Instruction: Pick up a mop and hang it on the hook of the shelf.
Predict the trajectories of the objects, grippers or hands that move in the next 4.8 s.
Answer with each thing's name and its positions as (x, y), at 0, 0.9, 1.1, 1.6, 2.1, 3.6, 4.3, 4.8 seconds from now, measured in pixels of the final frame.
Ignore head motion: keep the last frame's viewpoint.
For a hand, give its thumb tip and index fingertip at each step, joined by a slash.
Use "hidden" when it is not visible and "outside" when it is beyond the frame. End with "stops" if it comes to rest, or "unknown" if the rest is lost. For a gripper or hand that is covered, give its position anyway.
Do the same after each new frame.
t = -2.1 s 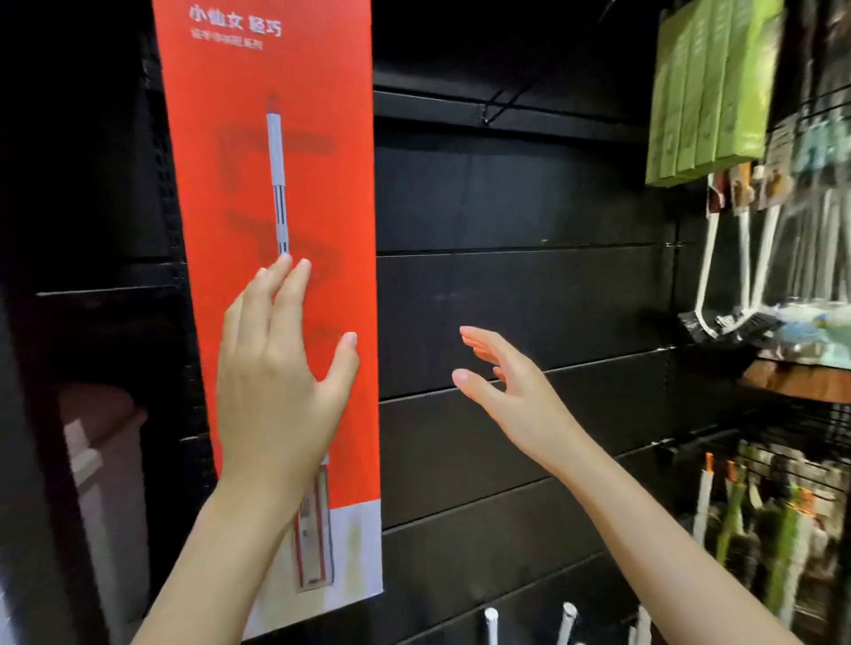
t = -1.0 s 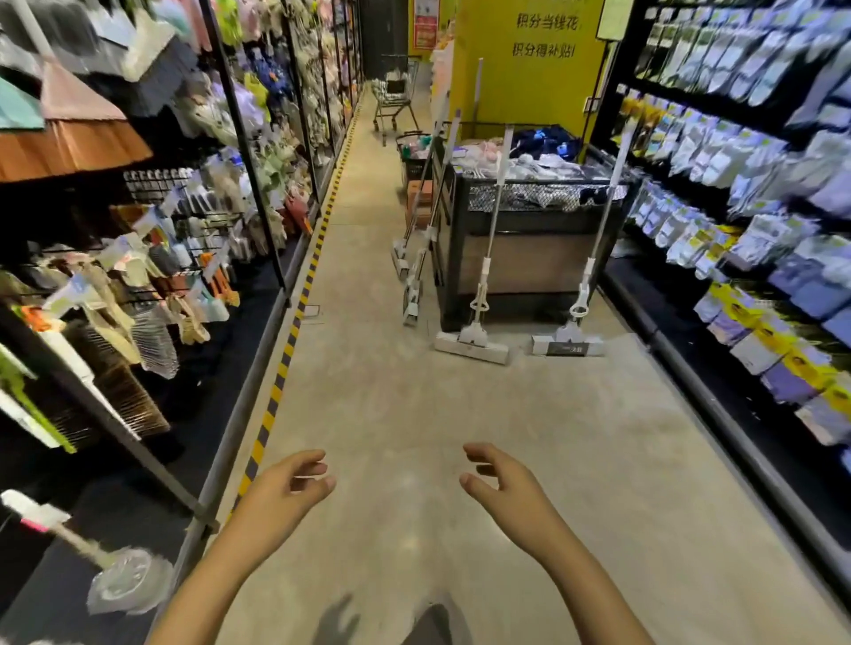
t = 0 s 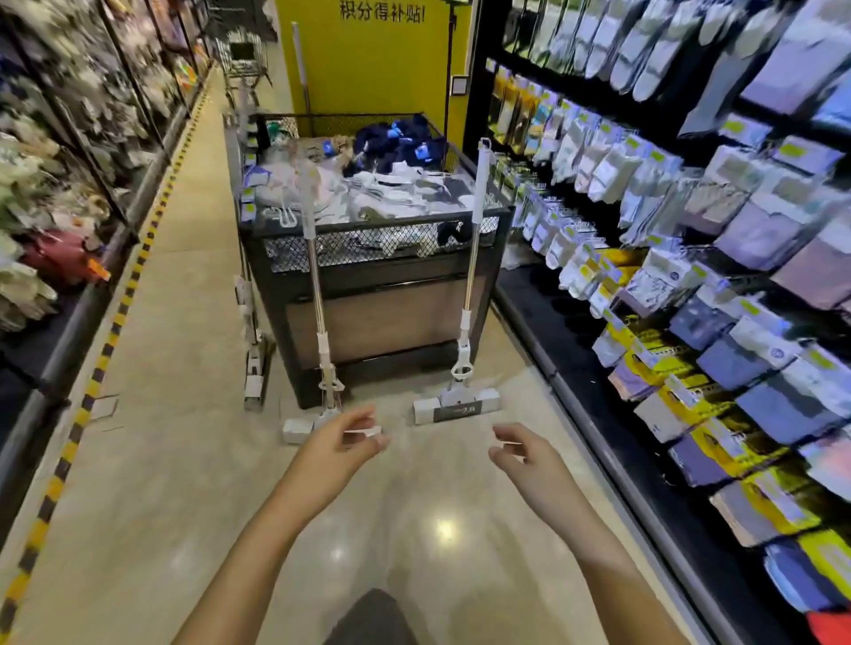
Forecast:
white sponge mop with steel pole and grey head label: (469, 286) (469, 286) (469, 286) (463, 281) (472, 286) (352, 478) outside hidden
left hand: (386, 432)/(378, 405) (456, 225)/(451, 219) (454, 223)/(446, 219) (484, 225)/(463, 231) (502, 224)/(479, 240) (376, 408)/(398, 409) unknown
right hand: (491, 449)/(487, 428) (505, 235)/(502, 232) (501, 212)/(497, 210) (474, 175)/(474, 175) (491, 184)/(487, 182) (401, 218)/(371, 222) unknown

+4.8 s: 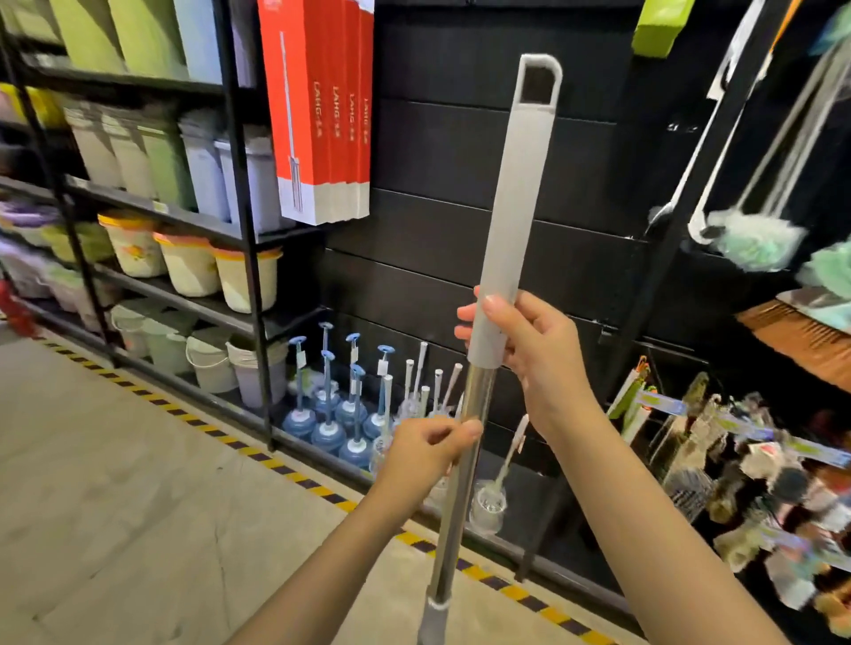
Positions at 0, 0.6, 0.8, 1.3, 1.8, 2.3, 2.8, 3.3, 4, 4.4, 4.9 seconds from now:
white sponge mop with steel pole and grey head label: (449, 545) (398, 332) (390, 297) (379, 228) (379, 171) (394, 133) (405, 130) (406, 141) (421, 147) (426, 153) (433, 156)
left hand: (476, 418)/(468, 456) (420, 259)/(402, 277) (409, 224)/(405, 251) (389, 181)/(392, 200) (382, 122)/(394, 155) (402, 83)/(415, 111) (416, 79)/(422, 101) (420, 89)/(425, 111) (435, 101)/(441, 122) (442, 105)/(447, 124) (449, 109)/(450, 128)
right hand: (483, 297)/(477, 286) (415, 167)/(415, 165) (406, 145)/(405, 143) (388, 114)/(388, 115) (389, 68)/(391, 72) (406, 22)/(407, 28) (418, 19)/(418, 26) (423, 32)/(424, 39) (437, 48)/(442, 49) (445, 56)/(448, 58) (452, 63)/(456, 64)

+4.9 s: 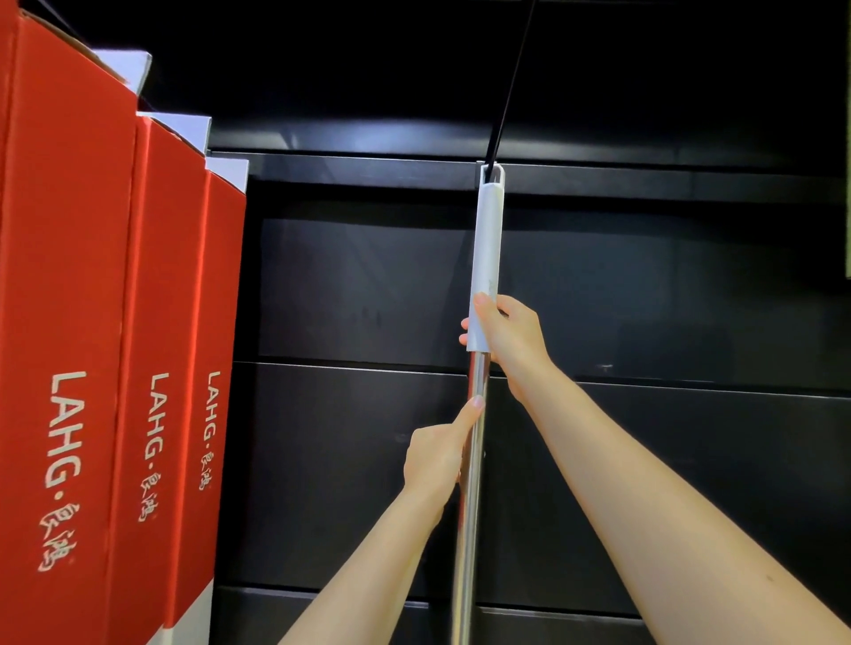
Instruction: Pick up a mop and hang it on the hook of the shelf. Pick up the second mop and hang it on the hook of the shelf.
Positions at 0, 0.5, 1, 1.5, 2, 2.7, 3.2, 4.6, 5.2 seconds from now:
white sponge mop with steel pole and grey head label: (467, 552) (463, 546) (463, 540) (469, 538) (480, 540) (470, 528) stops
left hand: (477, 397)/(473, 437) (476, 394)/(465, 434) (476, 416)/(473, 421) (481, 455)/(476, 437) (487, 485)/(484, 470) (464, 529)/(448, 500) outside unknown
right hand: (477, 293)/(476, 296) (476, 301)/(471, 309) (478, 322)/(469, 325) (478, 354)/(469, 355) (482, 381)/(476, 374) (509, 476)/(505, 459) outside unknown

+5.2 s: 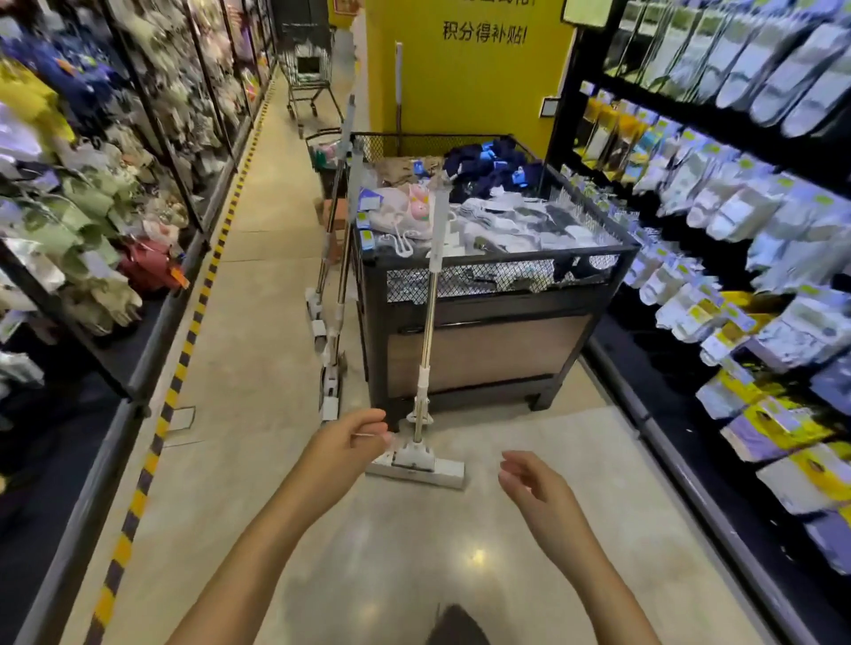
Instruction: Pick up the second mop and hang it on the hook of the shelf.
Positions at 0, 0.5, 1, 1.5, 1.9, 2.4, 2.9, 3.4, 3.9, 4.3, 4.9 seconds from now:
white sponge mop with steel pole and printed grip: (428, 335) (428, 335) (430, 331) (419, 343) (408, 343) (392, 376) (332, 553) outside hidden hidden hidden
left hand: (391, 431)/(388, 410) (372, 324)/(366, 317) (385, 277)/(380, 276) (392, 285)/(383, 285) (410, 300)/(398, 300) (409, 331)/(383, 340) (345, 481)/(357, 467) outside unknown
right hand: (499, 471)/(496, 450) (466, 301)/(461, 295) (435, 226)/(453, 214) (418, 233)/(418, 236) (413, 226)/(410, 238) (392, 238)/(383, 234) (300, 392)/(259, 412) unknown

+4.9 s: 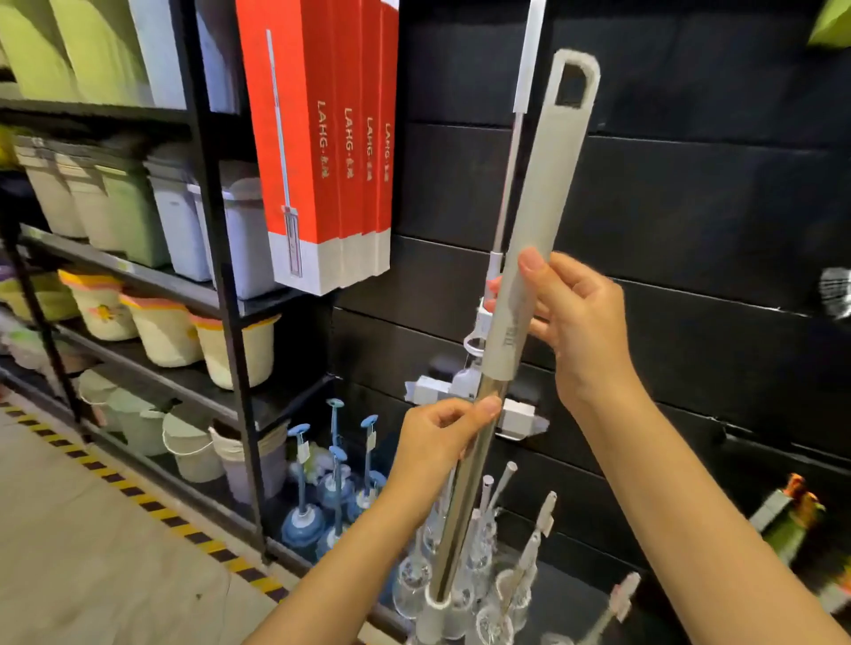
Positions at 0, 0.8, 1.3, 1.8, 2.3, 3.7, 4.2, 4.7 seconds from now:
white sponge mop with steel pole and printed grip: (452, 539) (437, 261) (443, 191) (457, 161) (460, 160) (475, 196) (483, 200) (486, 201)
left hand: (498, 397)/(483, 439) (460, 191)/(469, 221) (462, 130)/(479, 160) (478, 73)/(492, 103) (479, 73)/(491, 102) (500, 106)/(504, 133) (505, 111)/(512, 134) (510, 115)/(513, 137)
right hand: (522, 249)/(508, 252) (474, 77)/(469, 87) (470, 24)/(467, 37) outside outside (505, 26)/(509, 39) (510, 41)/(515, 52) (513, 49)/(517, 59)

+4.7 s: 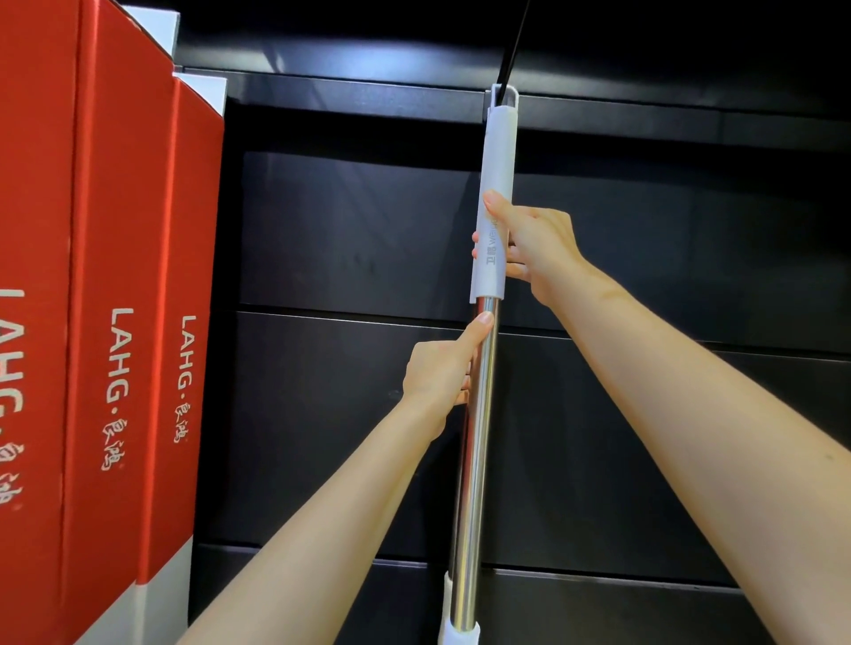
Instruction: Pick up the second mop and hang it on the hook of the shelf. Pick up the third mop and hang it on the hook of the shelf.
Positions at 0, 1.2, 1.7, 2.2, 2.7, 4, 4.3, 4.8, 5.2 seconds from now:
white sponge mop with steel pole and printed grip: (471, 512) (469, 515) (473, 517) (469, 520) (469, 483) hidden hidden hidden hidden
left hand: (487, 313)/(483, 349) (491, 384)/(482, 375) (496, 408)/(476, 395) (488, 427)/(452, 409) outside unknown
right hand: (485, 196)/(487, 216) (477, 310)/(491, 297) (484, 320)/(485, 311) (499, 384)/(496, 366) outside unknown

